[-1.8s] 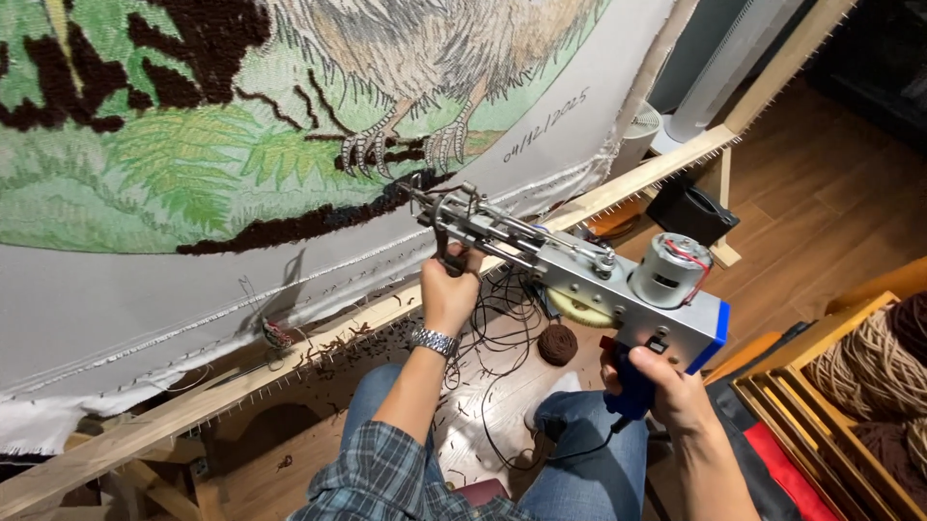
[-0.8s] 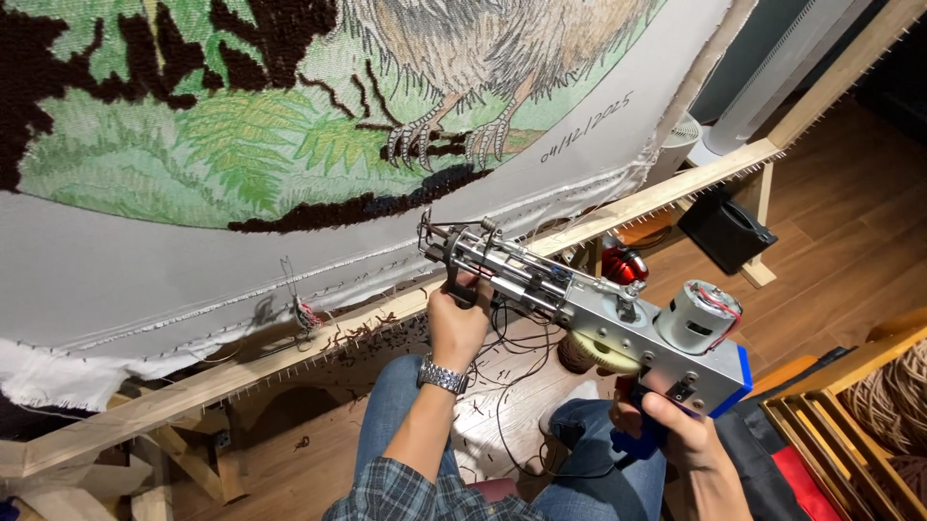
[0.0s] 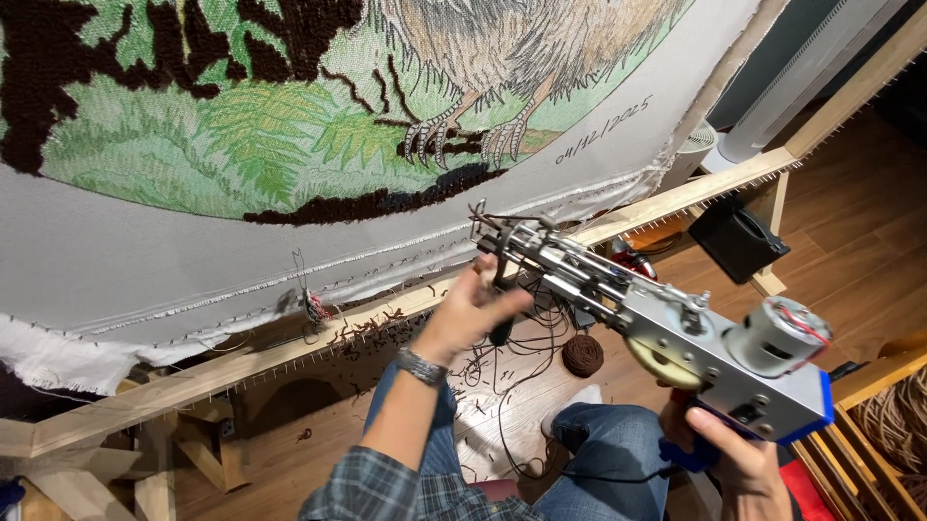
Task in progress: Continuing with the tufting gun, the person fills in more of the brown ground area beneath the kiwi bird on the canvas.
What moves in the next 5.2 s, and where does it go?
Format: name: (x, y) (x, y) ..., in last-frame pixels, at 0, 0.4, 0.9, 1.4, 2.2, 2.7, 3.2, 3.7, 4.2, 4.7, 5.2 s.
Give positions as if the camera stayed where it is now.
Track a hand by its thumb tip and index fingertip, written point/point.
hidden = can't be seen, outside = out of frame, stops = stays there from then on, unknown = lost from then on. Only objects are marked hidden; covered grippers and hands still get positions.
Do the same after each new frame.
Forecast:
silver and blue tufting gun: (659, 321) (682, 334) (690, 328) (685, 327) (611, 316) (577, 312) (619, 311) (608, 311) (616, 291) (610, 264) (606, 255)
small metal scissors: (268, 344) (268, 344) (268, 344) (268, 344) (268, 344) (268, 344) (286, 334) (302, 324) (308, 257) (330, 225) (334, 224)
left hand: (525, 295)/(505, 264) (483, 229)/(481, 216) (464, 222)/(473, 218) (481, 246)/(486, 226) (518, 333)/(518, 320) (414, 341)/(408, 335) (349, 334)/(355, 325) (321, 329)/(326, 322) (305, 260)/(315, 255) (318, 222)/(326, 208) (322, 216)/(329, 201)
right hand: (691, 413)/(668, 381) (713, 429)/(703, 379) (721, 424)/(707, 374) (724, 422)/(693, 390) (656, 397)/(637, 378) (616, 381)/(601, 364) (665, 380)/(646, 370) (655, 384)/(632, 370) (664, 369)/(637, 351) (660, 340)/(632, 321) (655, 335)/(627, 317)

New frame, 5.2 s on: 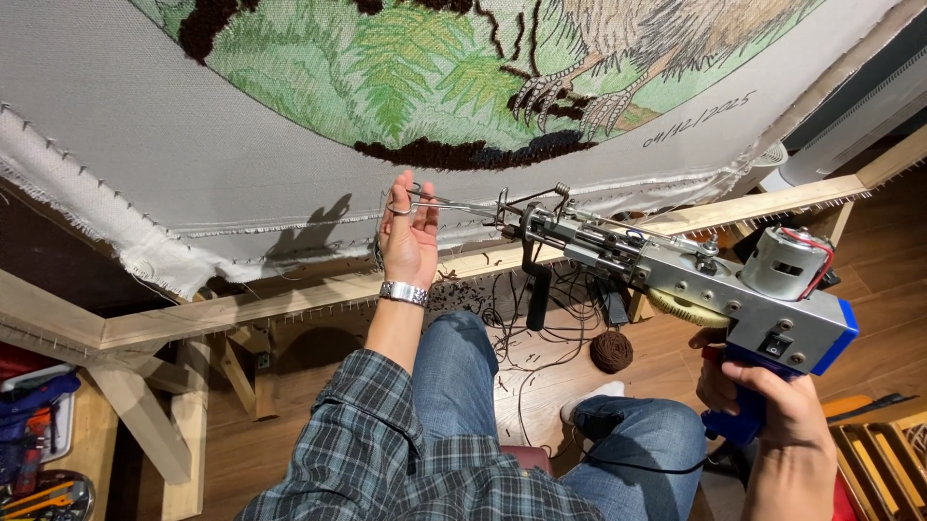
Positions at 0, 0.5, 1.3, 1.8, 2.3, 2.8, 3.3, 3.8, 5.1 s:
silver and blue tufting gun: (687, 276) (684, 276) (683, 280) (676, 283) (689, 281) (693, 283) (661, 250) (622, 196) (695, 227)
small metal scissors: (433, 203) (429, 201) (420, 203) (365, 248) (346, 289) (354, 287) stops
left hand: (398, 191)/(403, 176) (400, 187)/(403, 180) (386, 182)/(377, 170) (374, 249)/(366, 240) (329, 292)/(325, 300) (338, 292)/(321, 295) (351, 275)/(351, 275) (511, 244)/(514, 233) (580, 225)/(568, 218)
right hand: (730, 368)/(699, 343) (728, 366)/(691, 343) (728, 371)/(694, 347) (731, 373)/(699, 346) (736, 367)/(703, 345) (741, 372)/(707, 351) (709, 336)/(680, 315) (675, 280)/(675, 267) (693, 300)/(703, 315)

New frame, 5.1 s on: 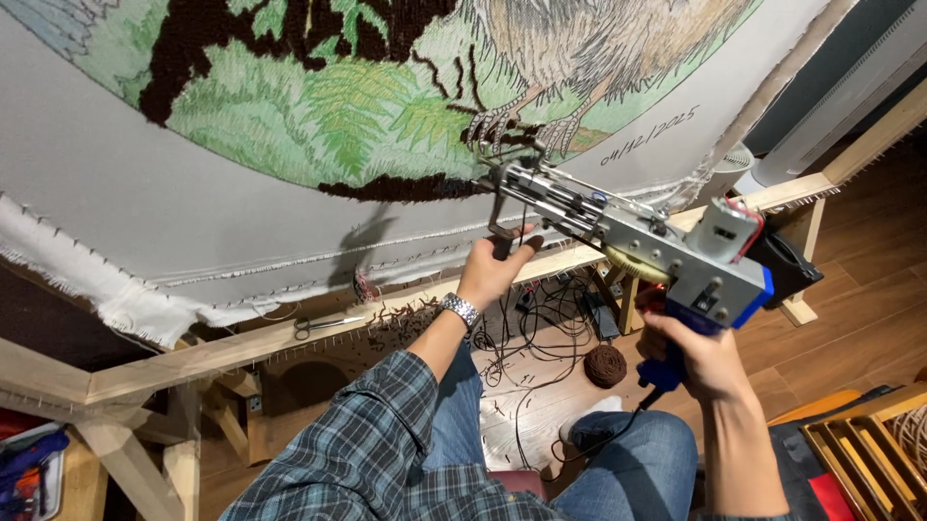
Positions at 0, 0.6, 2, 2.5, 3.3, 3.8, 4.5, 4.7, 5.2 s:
silver and blue tufting gun: (640, 242) (664, 244) (605, 217) (601, 207) (593, 200) (605, 218) (712, 256) (671, 260) (485, 275)
left hand: (537, 248)/(528, 241) (563, 240)/(550, 239) (532, 201)/(525, 216) (530, 190)/(502, 200) (521, 185)/(514, 198) (530, 201)/(531, 193) (599, 232)/(586, 255) (557, 248)/(551, 259) (410, 304)/(409, 292)
right hand: (642, 311)/(653, 325) (659, 313)/(668, 333) (663, 288)/(665, 240) (664, 270)/(663, 237) (662, 264)/(655, 230) (666, 293)/(664, 240) (729, 346)/(725, 345) (689, 341)/(690, 322) (610, 193)/(561, 196)

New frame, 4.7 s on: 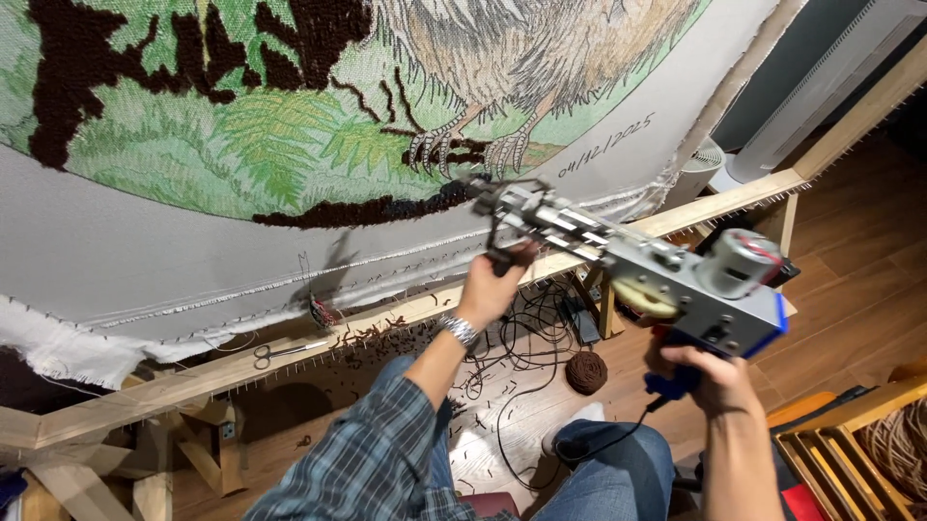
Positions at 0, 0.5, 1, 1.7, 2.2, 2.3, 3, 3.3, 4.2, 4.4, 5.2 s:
silver and blue tufting gun: (645, 269) (463, 288) (417, 327) (422, 296) (516, 286) (523, 283) (590, 288) (638, 294) (637, 313) (641, 311) (618, 292)
small metal scissors: (284, 352) (284, 352) (284, 352) (284, 352) (284, 352) (284, 352) (284, 352) (284, 352) (284, 352) (284, 352) (310, 363)
left hand: (531, 260)/(526, 271) (387, 321)/(386, 309) (336, 352)/(339, 336) (339, 336)/(348, 354) (418, 318)/(417, 307) (423, 313)/(423, 297) (477, 287)/(484, 278) (454, 259)/(451, 237) (357, 338)/(357, 335) (313, 353)/(320, 338) (315, 365)/(327, 349)
right hand: (665, 351)/(665, 332) (578, 204)/(532, 208) (499, 140)/(467, 123) (519, 245)/(497, 235) (558, 335)/(550, 322) (561, 337)/(555, 321) (616, 358)/(618, 354) (660, 372)/(646, 352) (668, 381)/(648, 363) (671, 380)/(651, 364) (653, 362)/(635, 346)

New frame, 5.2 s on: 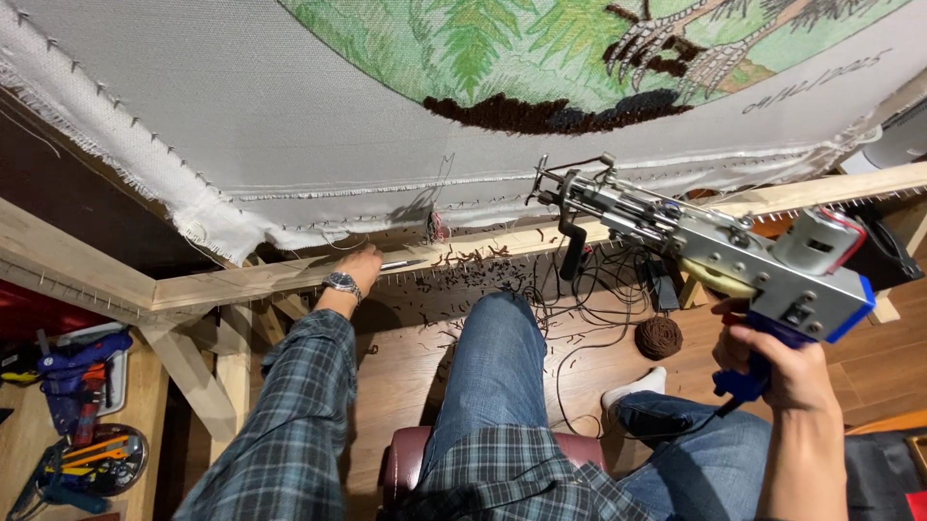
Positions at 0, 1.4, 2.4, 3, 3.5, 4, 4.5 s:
silver and blue tufting gun: (713, 252) (751, 238) (743, 240) (754, 250) (774, 290) (777, 285) (795, 313)
small metal scissors: (385, 266) (537, 290) (532, 271) (419, 261) (413, 268) (416, 285) (416, 285)
left hand: (364, 277)/(377, 264) (497, 249)/(508, 207) (476, 227)/(496, 199) (398, 254)/(402, 245) (388, 262)/(388, 271) (465, 277)/(460, 282) (522, 284)/(529, 269)
right hand: (737, 331)/(716, 311) (793, 319)/(783, 309) (789, 325)/(778, 318) (795, 337)/(777, 318) (815, 378)/(791, 354) (807, 379)/(777, 353) (826, 408)/(798, 379)

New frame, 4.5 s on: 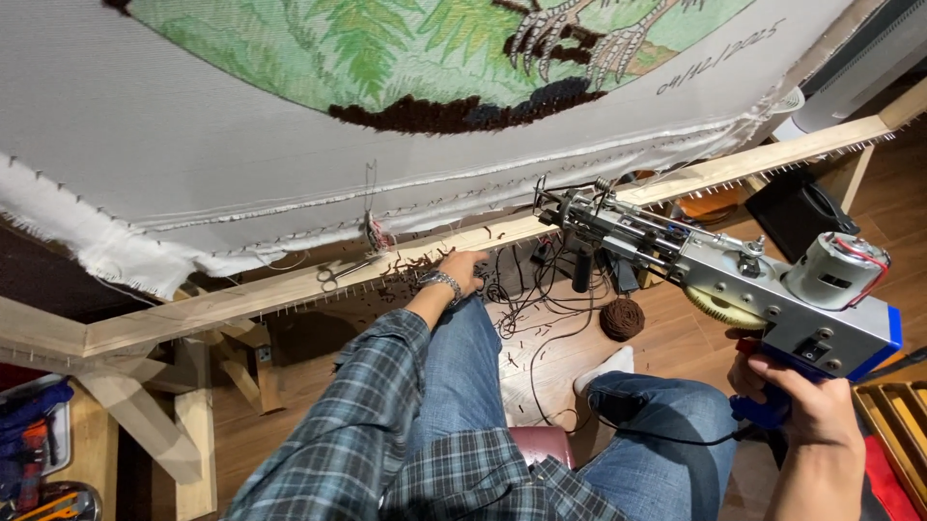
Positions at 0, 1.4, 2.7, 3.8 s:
silver and blue tufting gun: (720, 275) (714, 251) (702, 247) (668, 233)
left hand: (480, 280)/(486, 264) (606, 213)/(601, 222) (601, 216)/(584, 239) (594, 214)/(566, 202)
right hand: (755, 360)/(730, 337) (712, 340)/(721, 342) (705, 325)/(712, 337) (671, 313)/(680, 301)

